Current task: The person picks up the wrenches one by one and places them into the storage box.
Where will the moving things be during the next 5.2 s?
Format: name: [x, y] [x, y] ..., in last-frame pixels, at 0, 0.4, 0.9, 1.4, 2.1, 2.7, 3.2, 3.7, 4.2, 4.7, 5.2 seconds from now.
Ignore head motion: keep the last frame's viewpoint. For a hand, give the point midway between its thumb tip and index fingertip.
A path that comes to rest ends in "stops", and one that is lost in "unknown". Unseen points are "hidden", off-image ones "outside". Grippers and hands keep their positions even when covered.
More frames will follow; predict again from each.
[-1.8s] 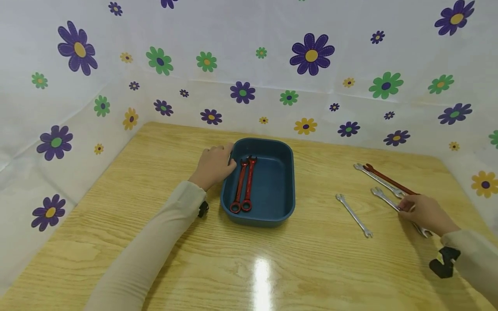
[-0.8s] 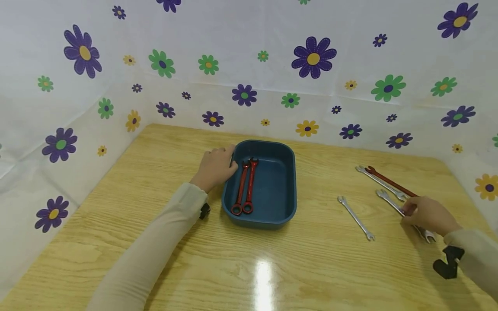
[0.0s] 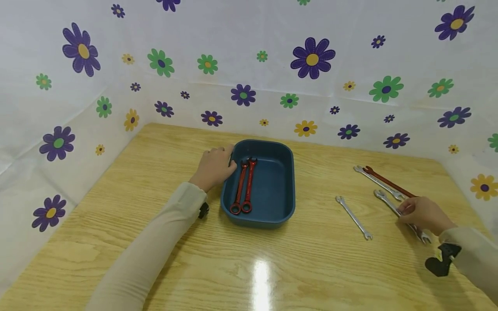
large silver open-end wrench: [401, 216] [400, 215] [401, 213] [401, 212] [402, 209] [393, 193] [378, 182] [357, 171] [334, 162] [313, 156] [291, 157]
right hand: [380, 215] [380, 214] [380, 212] [381, 210] [379, 210] [373, 196] [357, 181] [339, 172] [317, 165] [298, 160] [280, 160]

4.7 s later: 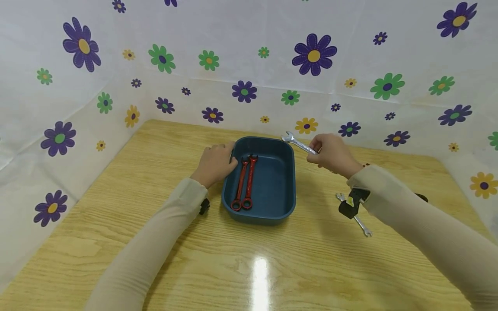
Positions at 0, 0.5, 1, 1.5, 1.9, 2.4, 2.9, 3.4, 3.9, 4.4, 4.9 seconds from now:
large silver open-end wrench: [314, 154] [292, 154] [279, 160] [275, 166] [274, 169] [270, 171] [264, 180] [260, 183] stops
right hand: [299, 157] [281, 157] [271, 165] [268, 166] [265, 168] [263, 176] [253, 179] [249, 182] [248, 179] [248, 180] [250, 172]

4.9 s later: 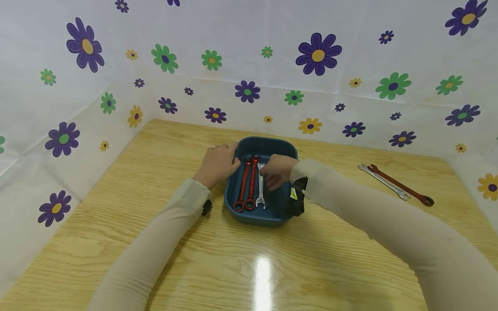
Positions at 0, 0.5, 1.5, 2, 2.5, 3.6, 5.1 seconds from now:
right hand: [253, 172] [259, 165] [313, 159] [350, 164] [357, 181] [340, 210] [342, 213]

